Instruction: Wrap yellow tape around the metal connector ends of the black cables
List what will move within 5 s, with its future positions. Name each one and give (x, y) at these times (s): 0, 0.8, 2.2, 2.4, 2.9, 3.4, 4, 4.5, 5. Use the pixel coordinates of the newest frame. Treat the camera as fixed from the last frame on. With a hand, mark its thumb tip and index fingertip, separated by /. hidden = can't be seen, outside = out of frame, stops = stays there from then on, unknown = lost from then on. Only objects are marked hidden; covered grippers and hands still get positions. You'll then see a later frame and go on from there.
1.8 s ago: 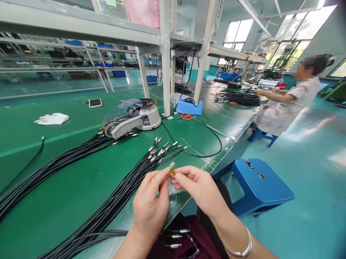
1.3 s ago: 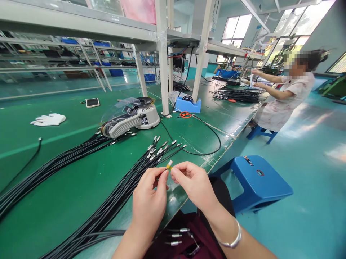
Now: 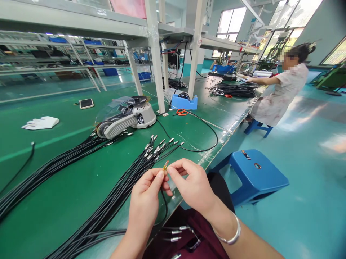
black cable with metal connector: (166, 165) (171, 180) (206, 184) (211, 183) (216, 187) (217, 186) (220, 191) (219, 191) (212, 212)
piece of yellow tape: (165, 169) (171, 179) (210, 179) (213, 180) (216, 185) (218, 185) (220, 189) hidden hidden
left hand: (165, 171)/(168, 177) (172, 183)/(172, 196) (207, 187)/(204, 201) (212, 185)/(208, 200) (218, 188)/(214, 200) (218, 188)/(214, 199) (221, 192)/(216, 204) (220, 192)/(217, 207) (174, 177)/(174, 179)
right hand: (171, 170)/(169, 175) (173, 178)/(173, 176) (215, 175)/(211, 175) (220, 178)/(215, 175) (221, 186)/(219, 182) (222, 185)/(220, 182) (223, 190)/(220, 187) (219, 191)/(220, 195) (218, 212)/(220, 220)

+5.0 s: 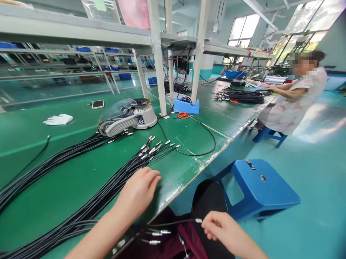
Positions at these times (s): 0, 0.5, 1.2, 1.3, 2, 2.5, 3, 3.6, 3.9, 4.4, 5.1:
black cable with metal connector: (198, 221) (193, 207) hidden hidden hidden hidden hidden hidden hidden hidden hidden
black cable with metal connector: hidden (161, 170) (155, 162) (153, 166) (152, 163) (150, 160) (155, 164) (152, 165) stops
piece of yellow tape: hidden hidden hidden hidden hidden (152, 121) (153, 170) (153, 170) stops
left hand: (161, 179)/(163, 181) (149, 179)/(151, 181) (152, 164)/(157, 165) (152, 167)/(158, 171) unknown
right hand: (204, 222)/(206, 231) (177, 179)/(176, 184) (154, 163)/(157, 165) (153, 164)/(156, 166) (143, 103)/(144, 106) (151, 122)/(151, 125) (157, 175)/(153, 171) (153, 175)/(150, 170) (152, 177)/(150, 171) stops

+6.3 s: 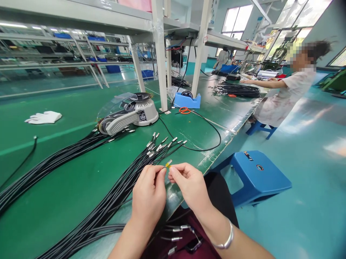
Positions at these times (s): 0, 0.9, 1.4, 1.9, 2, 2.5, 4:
black cable with metal connector: (169, 163) (167, 165) (167, 179) (183, 180) (186, 182) (183, 193) (191, 207)
piece of yellow tape: (168, 165) (165, 166) (168, 177) (183, 181) (186, 182) (186, 188) hidden
left hand: (163, 171)/(165, 173) (165, 170)/(166, 176) (170, 181)/(168, 192) (185, 182)/(185, 189) (188, 183)/(188, 192) (179, 194)/(181, 197) (190, 208)/(192, 217)
right hand: (170, 168)/(169, 171) (168, 167)/(166, 171) (171, 178)/(168, 177) (183, 176)/(183, 180) (186, 181)/(184, 183) (190, 185)/(190, 187) (193, 206)/(196, 209)

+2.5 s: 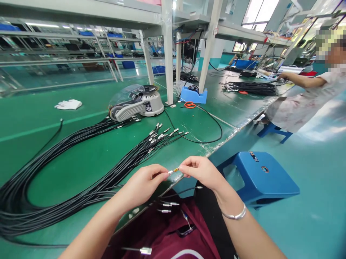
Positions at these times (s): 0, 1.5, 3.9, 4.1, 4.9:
black cable with metal connector: (171, 172) (178, 186) hidden (168, 167) hidden
piece of yellow tape: hidden hidden hidden (151, 94) (150, 157)
left hand: (168, 173)/(171, 177) (178, 187)/(179, 195) unknown
right hand: (179, 168)/(181, 170) (181, 186)/(183, 189) (149, 84)/(151, 87) (152, 90)/(152, 94) (152, 168)/(151, 158)

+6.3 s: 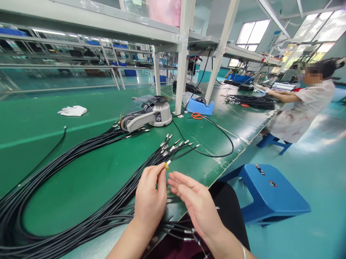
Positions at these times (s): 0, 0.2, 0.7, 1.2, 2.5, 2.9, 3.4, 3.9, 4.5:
black cable with metal connector: (168, 163) (172, 165) (174, 167) (176, 170) (177, 184) (183, 184) (190, 192) (187, 196) (189, 196)
piece of yellow tape: (167, 166) (171, 168) (173, 172) (174, 173) (177, 184) (183, 184) (186, 189) (190, 195) (191, 196)
left hand: (165, 173)/(168, 165) (168, 174)/(170, 166) (169, 175)/(170, 175) (174, 175)/(172, 182) (177, 189)/(174, 198) (184, 187)/(179, 194) (190, 191)/(189, 201) (187, 200)/(186, 205) (192, 199)/(187, 207)
right hand: (180, 182)/(176, 173) (182, 172)/(178, 170) (174, 175)/(175, 179) (176, 175)/(177, 181) (178, 185)/(180, 181) (188, 181)/(186, 181) (191, 192)/(191, 194) (194, 193)/(195, 195) (194, 195)/(196, 199)

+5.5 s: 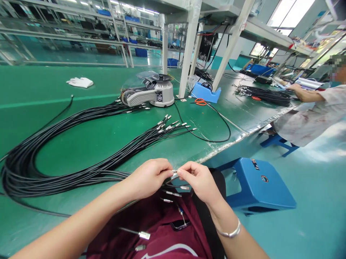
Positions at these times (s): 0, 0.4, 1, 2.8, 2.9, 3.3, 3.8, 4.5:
black cable with metal connector: (175, 172) (175, 178) (182, 176) hidden hidden hidden hidden hidden
black cable with metal connector: hidden hidden (169, 124) hidden hidden (163, 99) (159, 100) (157, 95)
piece of yellow tape: hidden hidden hidden (171, 68) (176, 74) (173, 105) (160, 103) (157, 99)
left hand: (174, 171)/(173, 179) (175, 178)/(173, 187) (168, 128)/(168, 133) unknown
right hand: (178, 172)/(179, 176) (177, 178)/(179, 182) (203, 165)/(200, 169) (172, 65)/(170, 70) (178, 71)/(176, 76) (173, 105)/(174, 109) (161, 105)/(162, 107) (158, 101)/(157, 103)

